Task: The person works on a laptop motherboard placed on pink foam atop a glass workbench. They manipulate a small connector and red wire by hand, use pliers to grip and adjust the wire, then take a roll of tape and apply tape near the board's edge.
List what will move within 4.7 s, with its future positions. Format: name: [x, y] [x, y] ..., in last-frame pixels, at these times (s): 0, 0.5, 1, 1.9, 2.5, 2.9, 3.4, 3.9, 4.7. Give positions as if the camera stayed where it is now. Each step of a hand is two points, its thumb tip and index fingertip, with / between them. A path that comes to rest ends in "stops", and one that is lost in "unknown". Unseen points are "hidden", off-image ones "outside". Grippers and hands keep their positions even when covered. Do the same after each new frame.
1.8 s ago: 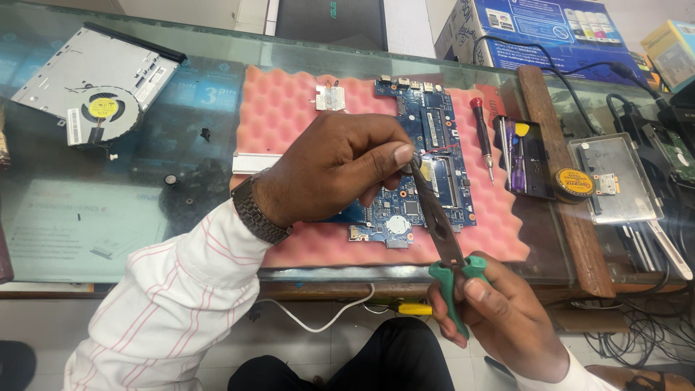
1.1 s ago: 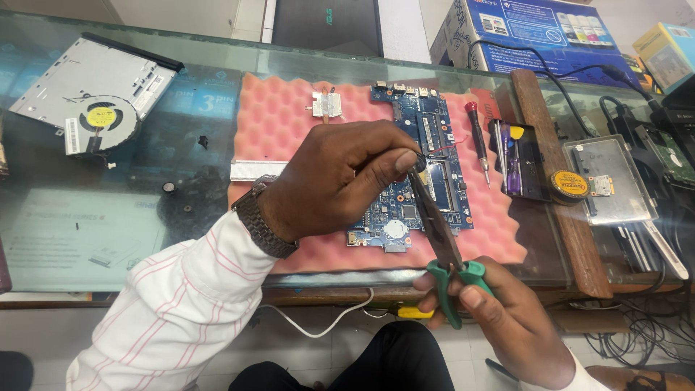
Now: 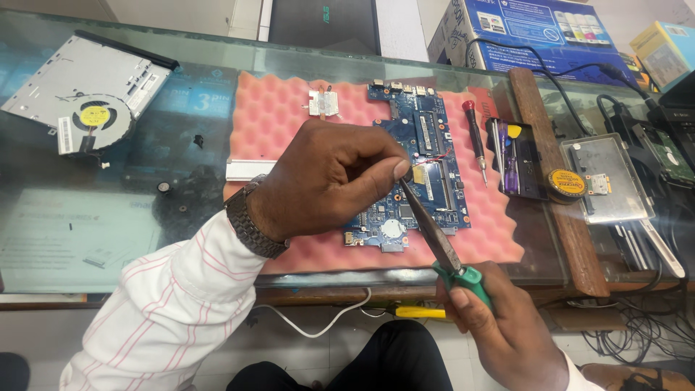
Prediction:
green-handled needle-nose pliers: [446, 255] [428, 280] [590, 271] [616, 220] [641, 213] [648, 203] [638, 178] [498, 196] [495, 198]
coin cell battery: [409, 172] [395, 146] [374, 122] [376, 126] [384, 134] [385, 134] [389, 132] [405, 140] [414, 149]
thin red wire with connector: [430, 161] [417, 130] [406, 121] [391, 109] [402, 115] [403, 116] [412, 122] [423, 129] [434, 128]
left hand: [400, 171]/[405, 171] [395, 141]/[391, 151] [372, 118]/[365, 121] [374, 121]/[368, 125] [379, 127]/[382, 138] [380, 127]/[383, 134] [386, 125]/[397, 124] [393, 144]/[401, 126] [396, 155]/[410, 143]
right hand: [463, 297]/[449, 291] [435, 311]/[429, 291] [589, 311]/[575, 304] [633, 247]/[652, 246] [664, 243]/[681, 243] outside/[680, 232] [646, 218]/[647, 211] [525, 241]/[523, 202] [516, 239]/[517, 205]

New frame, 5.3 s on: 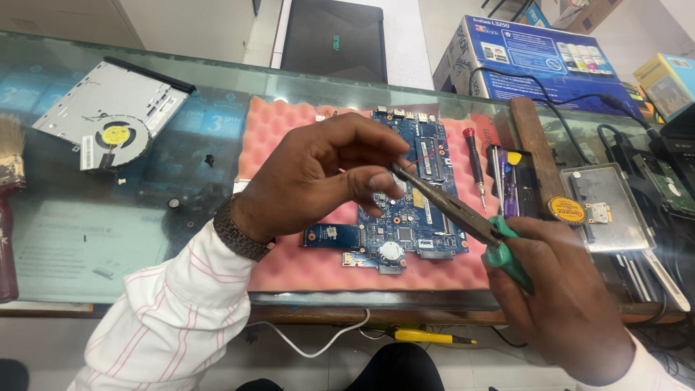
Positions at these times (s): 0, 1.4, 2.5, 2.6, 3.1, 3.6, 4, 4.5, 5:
green-handled needle-nose pliers: [480, 227] [421, 236] [391, 230] [390, 230] [467, 243] [585, 318] [638, 387] outside outside
coin cell battery: [395, 171] [369, 154] [346, 129] [347, 129] hidden hidden hidden [143, 249] [143, 249]
thin red wire with connector: [421, 160] [387, 132] [370, 113] [371, 114] [499, 154] [594, 184] [624, 241] [689, 366] outside
left hand: [381, 181]/[398, 154] [341, 154]/[375, 138] [315, 130]/[349, 122] [316, 130]/[348, 122] [277, 86]/[300, 75] [124, 214]/[123, 210] [195, 248]/[187, 220] outside outside
right hand: [490, 266]/[505, 237] [415, 269]/[426, 253] [382, 268]/[397, 254] [378, 268]/[395, 254] [453, 284]/[459, 278] [565, 326]/[574, 321] outside/[627, 385] outside outside

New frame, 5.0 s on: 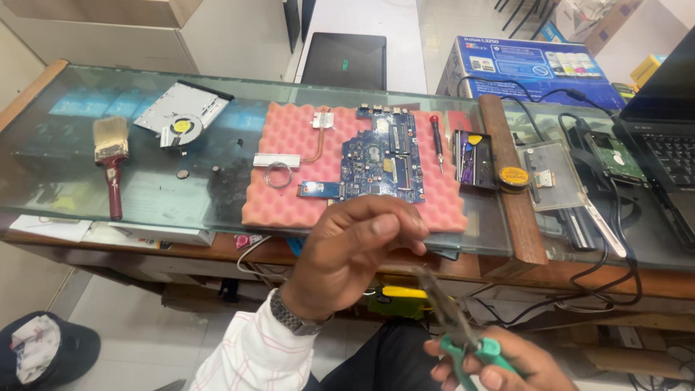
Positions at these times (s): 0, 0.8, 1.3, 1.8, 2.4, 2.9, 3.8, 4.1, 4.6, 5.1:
green-handled needle-nose pliers: [458, 330] [477, 370] [492, 388] outside outside outside outside outside outside outside
thin red wire with connector: [447, 217] [462, 297] [474, 305] [508, 332] [506, 358] outside outside [507, 382] [523, 381] [524, 382]
left hand: [382, 221]/[407, 223] [426, 316]/[442, 316] [438, 334]/[464, 332] [452, 361]/[476, 345] outside/[489, 381] outside outside outside outside outside
right hand: [487, 363]/[466, 362] outside outside outside outside outside outside outside outside outside

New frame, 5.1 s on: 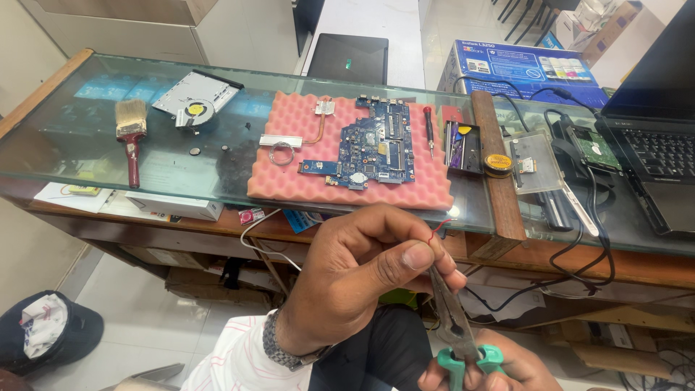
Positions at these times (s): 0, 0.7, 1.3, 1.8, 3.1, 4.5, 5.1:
green-handled needle-nose pliers: [460, 337] [454, 340] [434, 331] [414, 323] [631, 236] [630, 207] [630, 207]
thin red wire with connector: [438, 228] [424, 222] [404, 220] [370, 209] [287, 263] [435, 306] [421, 344]
left hand: [415, 251]/[432, 249] [420, 259]/[431, 249] [397, 252]/[412, 250] [359, 229]/[373, 226] [285, 284]/[286, 270] [422, 329]/[423, 317] [412, 371]/[418, 360]
right hand: [495, 370]/[451, 367] [482, 373]/[448, 363] [462, 369]/[431, 366] [438, 346]/[411, 348] [627, 236]/[639, 242] outside [608, 248]/[625, 259]

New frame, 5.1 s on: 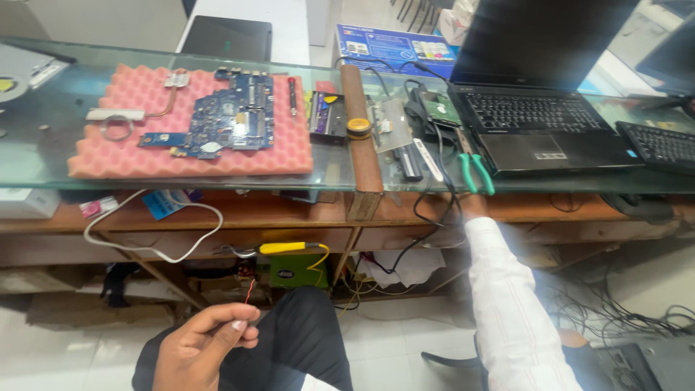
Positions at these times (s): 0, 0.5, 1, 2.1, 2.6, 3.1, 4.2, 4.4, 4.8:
thin red wire with connector: [250, 292] [189, 251] [77, 147] hidden [93, 97] [136, 103] [89, 108] [82, 105] [91, 93]
roll of clear tape: hidden [476, 210] hidden [295, 110] [347, 107] [348, 127] [292, 105] stops
left hand: [237, 320]/[248, 309] [178, 283]/[189, 270] [62, 168]/[72, 155] [87, 95]/[87, 78] [77, 100]/[76, 89] [124, 104]/[125, 93] [77, 114]/[78, 111] [72, 112]/[72, 109] [82, 100]/[84, 98]
right hand: [430, 181]/[448, 190] [461, 216]/[483, 216] unknown

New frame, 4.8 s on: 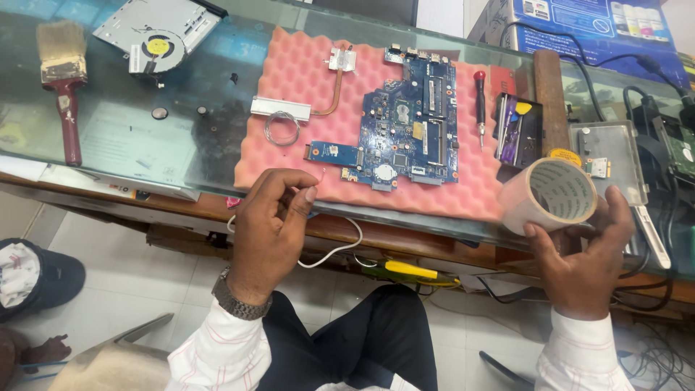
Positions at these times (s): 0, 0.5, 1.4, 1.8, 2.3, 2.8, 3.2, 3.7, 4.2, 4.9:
thin red wire with connector: [321, 177] [384, 227] [455, 383] outside [432, 375] [434, 325] [449, 358] outside outside hidden
roll of clear tape: [547, 197] [545, 196] [562, 219] [562, 219] [562, 219] [577, 234] [575, 333] outside outside [508, 381]
left hand: [313, 189]/[311, 181] [365, 233]/[366, 224] outside/[443, 387] outside [420, 384]/[419, 371] [422, 331]/[420, 319] [478, 309]/[473, 298] outside outside outside
right hand: [528, 229]/[610, 197] [542, 228]/[612, 195] [458, 385]/[466, 368] outside/[482, 389] [612, 264]/[656, 225] [623, 247]/[639, 230] [619, 354]/[630, 351] [482, 383]/[495, 367] outside/[497, 386] [547, 366]/[555, 366]

